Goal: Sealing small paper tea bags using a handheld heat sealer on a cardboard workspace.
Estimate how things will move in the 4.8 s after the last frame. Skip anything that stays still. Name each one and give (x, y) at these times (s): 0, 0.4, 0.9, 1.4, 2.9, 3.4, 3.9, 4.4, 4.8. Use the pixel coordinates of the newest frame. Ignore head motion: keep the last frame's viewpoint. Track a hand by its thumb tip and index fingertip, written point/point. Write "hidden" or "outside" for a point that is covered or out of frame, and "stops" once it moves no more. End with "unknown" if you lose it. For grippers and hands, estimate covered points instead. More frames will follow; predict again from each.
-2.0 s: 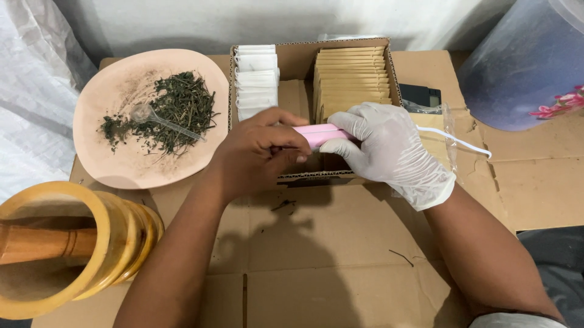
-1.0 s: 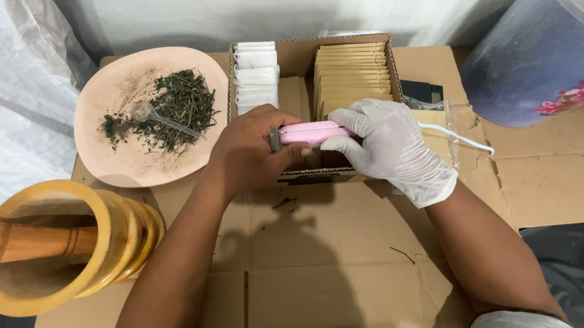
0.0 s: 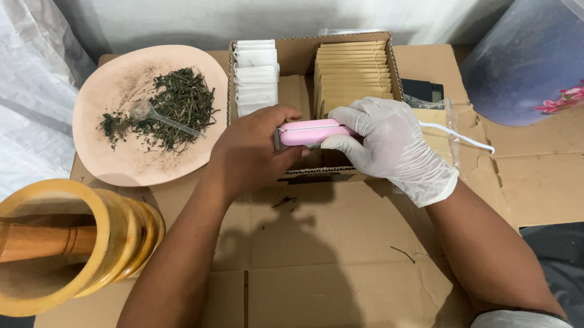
pink handheld heat sealer: (321, 131) (321, 131) (321, 131) (321, 131) (321, 131) (329, 117) (344, 108) (344, 215) (326, 218)
left hand: (307, 149)/(300, 118) (305, 148)/(299, 126) (302, 147)/(297, 113) (302, 147)/(297, 114) (291, 145)/(297, 109) (293, 146)/(290, 96) (293, 146)/(288, 85) (294, 147)/(292, 101) (295, 145)/(297, 107)
right hand: (324, 142)/(330, 123) (323, 142)/(330, 123) (324, 142)/(330, 123) (323, 142)/(330, 122) (323, 143)/(332, 122) (328, 133)/(335, 100) (344, 138)/(350, 74) (356, 223)/(362, 210) (349, 218)/(329, 210)

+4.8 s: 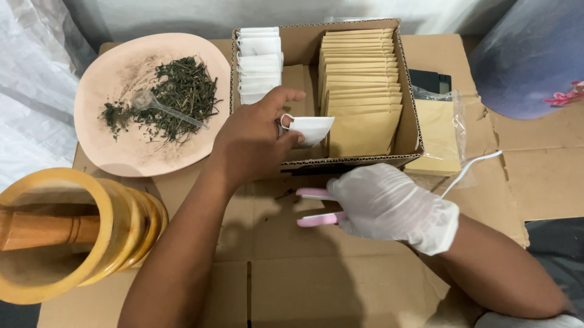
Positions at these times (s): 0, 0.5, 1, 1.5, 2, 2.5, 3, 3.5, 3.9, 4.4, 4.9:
pink handheld heat sealer: (328, 211) (326, 215) (353, 205) stops
right hand: (353, 212)/(333, 203) (330, 215)/(305, 187) (410, 168)/(396, 143) (422, 180)/(438, 167) (403, 170)/(430, 160) (423, 162)/(431, 165) (415, 163)/(428, 159) (426, 172)/(429, 174) (422, 182)/(424, 171) (427, 168)/(421, 161) (425, 160)/(423, 150)

